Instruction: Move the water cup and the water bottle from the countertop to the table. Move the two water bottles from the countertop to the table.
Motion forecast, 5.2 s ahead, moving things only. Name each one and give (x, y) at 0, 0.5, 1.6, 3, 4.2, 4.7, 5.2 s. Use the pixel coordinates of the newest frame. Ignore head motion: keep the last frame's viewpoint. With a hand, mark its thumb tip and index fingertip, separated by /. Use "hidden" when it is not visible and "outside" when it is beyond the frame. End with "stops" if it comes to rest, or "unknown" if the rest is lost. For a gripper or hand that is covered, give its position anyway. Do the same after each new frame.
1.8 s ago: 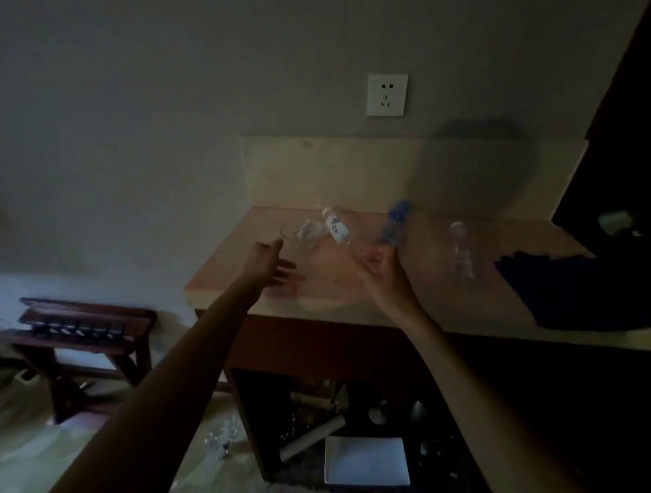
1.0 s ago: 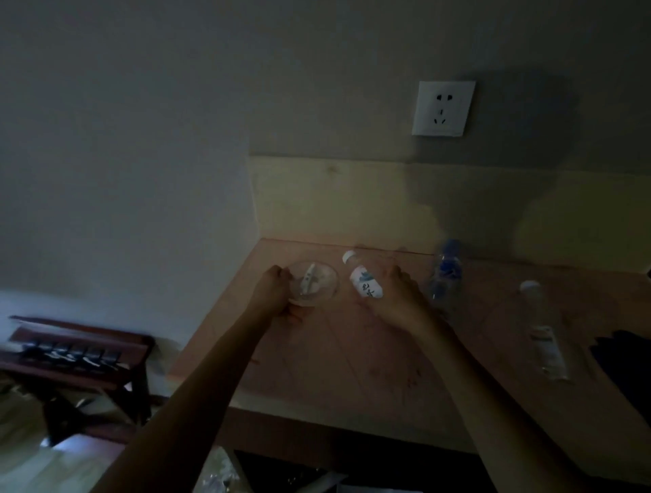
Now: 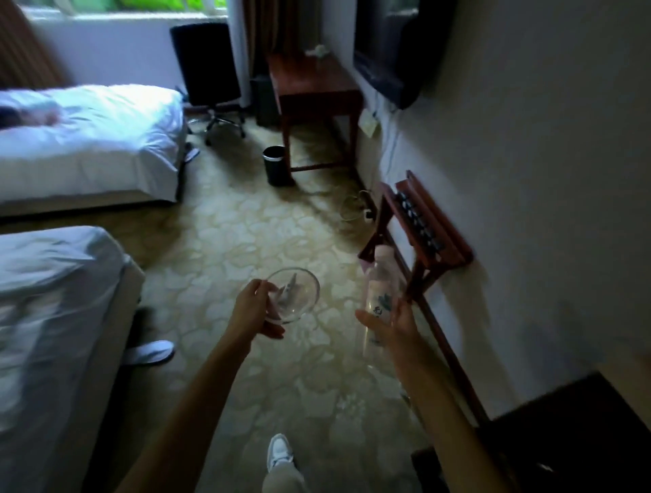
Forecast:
clear glass cup: (290, 294) (207, 218) (210, 96) (294, 73) (292, 69) hidden hidden
white-capped bottle with white and blue label: (380, 303) (273, 212) (244, 91) (300, 71) (301, 81) (301, 81) hidden
left hand: (270, 287)/(279, 293) (190, 218)/(200, 224) (199, 94)/(205, 98) (295, 67)/(294, 72) (271, 85)/(268, 89) (262, 112)/(261, 116) (274, 139)/(272, 135)
right hand: (354, 314)/(377, 292) (259, 215)/(271, 210) (235, 85)/(246, 92) (293, 68)/(303, 68) (248, 101)/(249, 102) (208, 123)/(209, 126) (221, 144)/(222, 148)

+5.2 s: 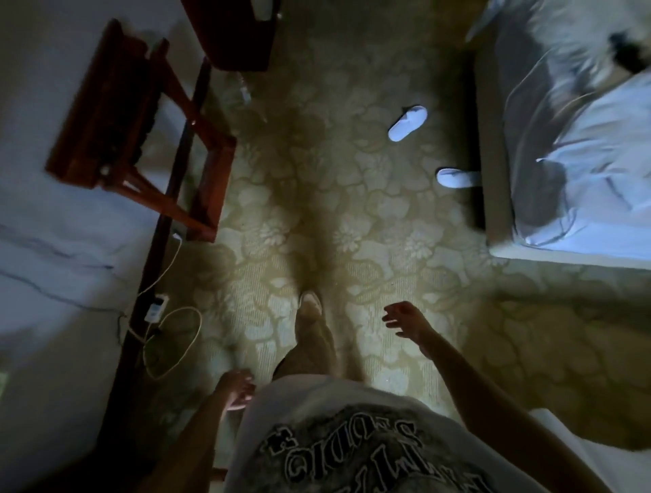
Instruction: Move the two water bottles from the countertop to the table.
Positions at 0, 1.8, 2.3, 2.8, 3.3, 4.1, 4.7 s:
left hand: (252, 375)/(254, 385) outside unknown
right hand: (390, 311)/(389, 313) outside unknown

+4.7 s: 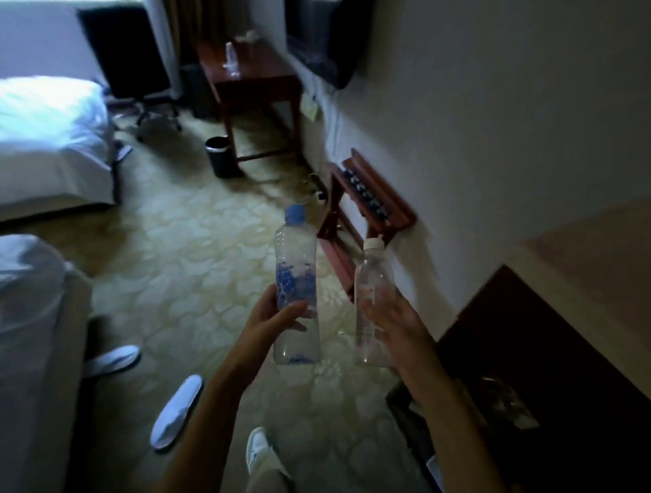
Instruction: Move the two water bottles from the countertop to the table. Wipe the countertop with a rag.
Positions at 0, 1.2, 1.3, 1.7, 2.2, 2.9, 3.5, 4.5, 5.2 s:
blue-capped bottle with blue label: (296, 287) (149, 102) (147, 108) (135, 53) (165, 34) (206, 44) (212, 50) (205, 51) hidden
clear white-capped bottle with pale label: (374, 302) (189, 108) (185, 111) (166, 58) (188, 43) (213, 53) (213, 54) (212, 54) hidden
left hand: (300, 303)/(301, 283) (161, 113)/(154, 117) (159, 119)/(152, 118) (146, 68)/(142, 67) (173, 47)/(171, 47) (206, 58)/(208, 51) (211, 64)/(217, 60) (192, 102)/(191, 103) (219, 142)/(217, 141)
right hand: (356, 303)/(363, 289) (181, 108)/(191, 112) (176, 109)/(186, 114) (161, 60)/(171, 64) (185, 46)/(193, 48) (209, 59)/(221, 60) (209, 64)/(221, 61) (150, 128)/(146, 131) (150, 148)/(151, 152)

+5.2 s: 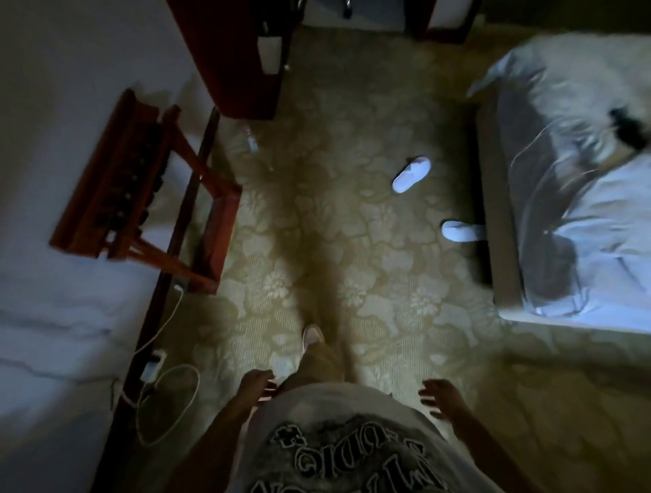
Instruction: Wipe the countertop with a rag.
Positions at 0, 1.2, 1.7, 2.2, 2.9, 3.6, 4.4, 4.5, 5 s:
left hand: (274, 373)/(276, 380) (314, 65)/(315, 72) outside outside outside outside outside outside outside
right hand: (424, 383)/(423, 388) (407, 62)/(405, 68) unknown

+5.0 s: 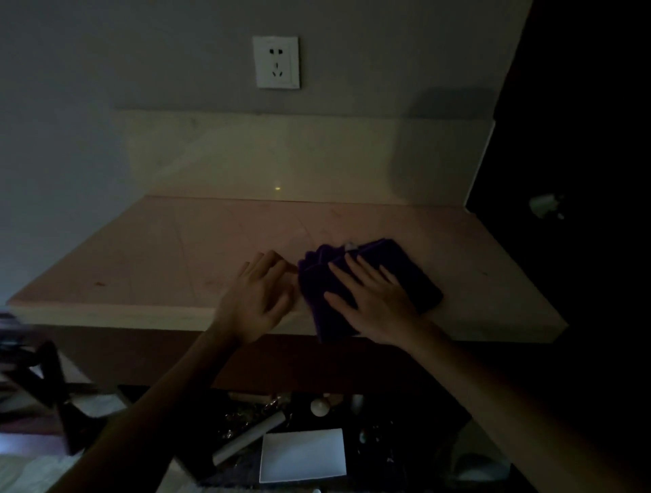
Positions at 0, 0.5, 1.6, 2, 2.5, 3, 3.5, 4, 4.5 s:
purple rag: (366, 287) (334, 232) (269, 253) (258, 211) (199, 288) (209, 219) (173, 234) (120, 272) (156, 206)
left hand: (292, 289)/(293, 279) (259, 301)/(258, 280) (185, 291)/(189, 271) (187, 285)/(188, 269) (126, 286)/(135, 279) (126, 271)/(129, 260) (102, 262)/(115, 258) (56, 275)/(78, 269) (52, 276)/(77, 263)
right hand: (327, 292)/(330, 262) (300, 229)/(307, 215) (230, 251)/(243, 231) (225, 214)/(239, 201) (148, 300)/(175, 264) (171, 221)/(187, 207) (130, 247)/(153, 225) (79, 282)/(104, 250) (123, 211)/(136, 198)

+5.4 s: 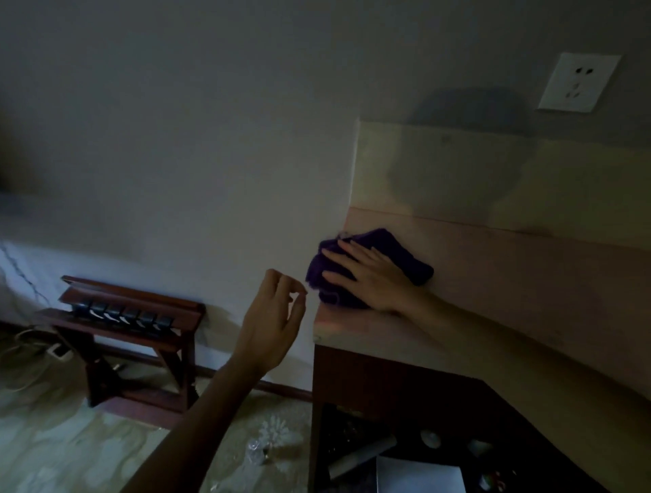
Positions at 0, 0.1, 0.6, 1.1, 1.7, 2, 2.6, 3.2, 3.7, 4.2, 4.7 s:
purple rag: (366, 267) (369, 248) (380, 233) (423, 311) (381, 226) (468, 236) outside outside (627, 281) (406, 236) (391, 233)
left hand: (307, 293)/(305, 292) (324, 285)/(320, 281) (362, 302)/(360, 297) (384, 302)/(374, 302) (472, 329)/(454, 314) (558, 354)/(523, 324) (613, 363)/(577, 322) (600, 351)/(567, 324) (540, 338)/(510, 312) (525, 344)/(503, 302) (500, 341)/(483, 303)
right hand: (330, 268)/(327, 246) (334, 244)/(333, 228) (350, 242)/(346, 224) (391, 320)/(370, 283) (365, 233)/(351, 218) (463, 248)/(443, 229) outside outside (597, 284)/(560, 259) (398, 252)/(374, 233) (380, 250)/(355, 232)

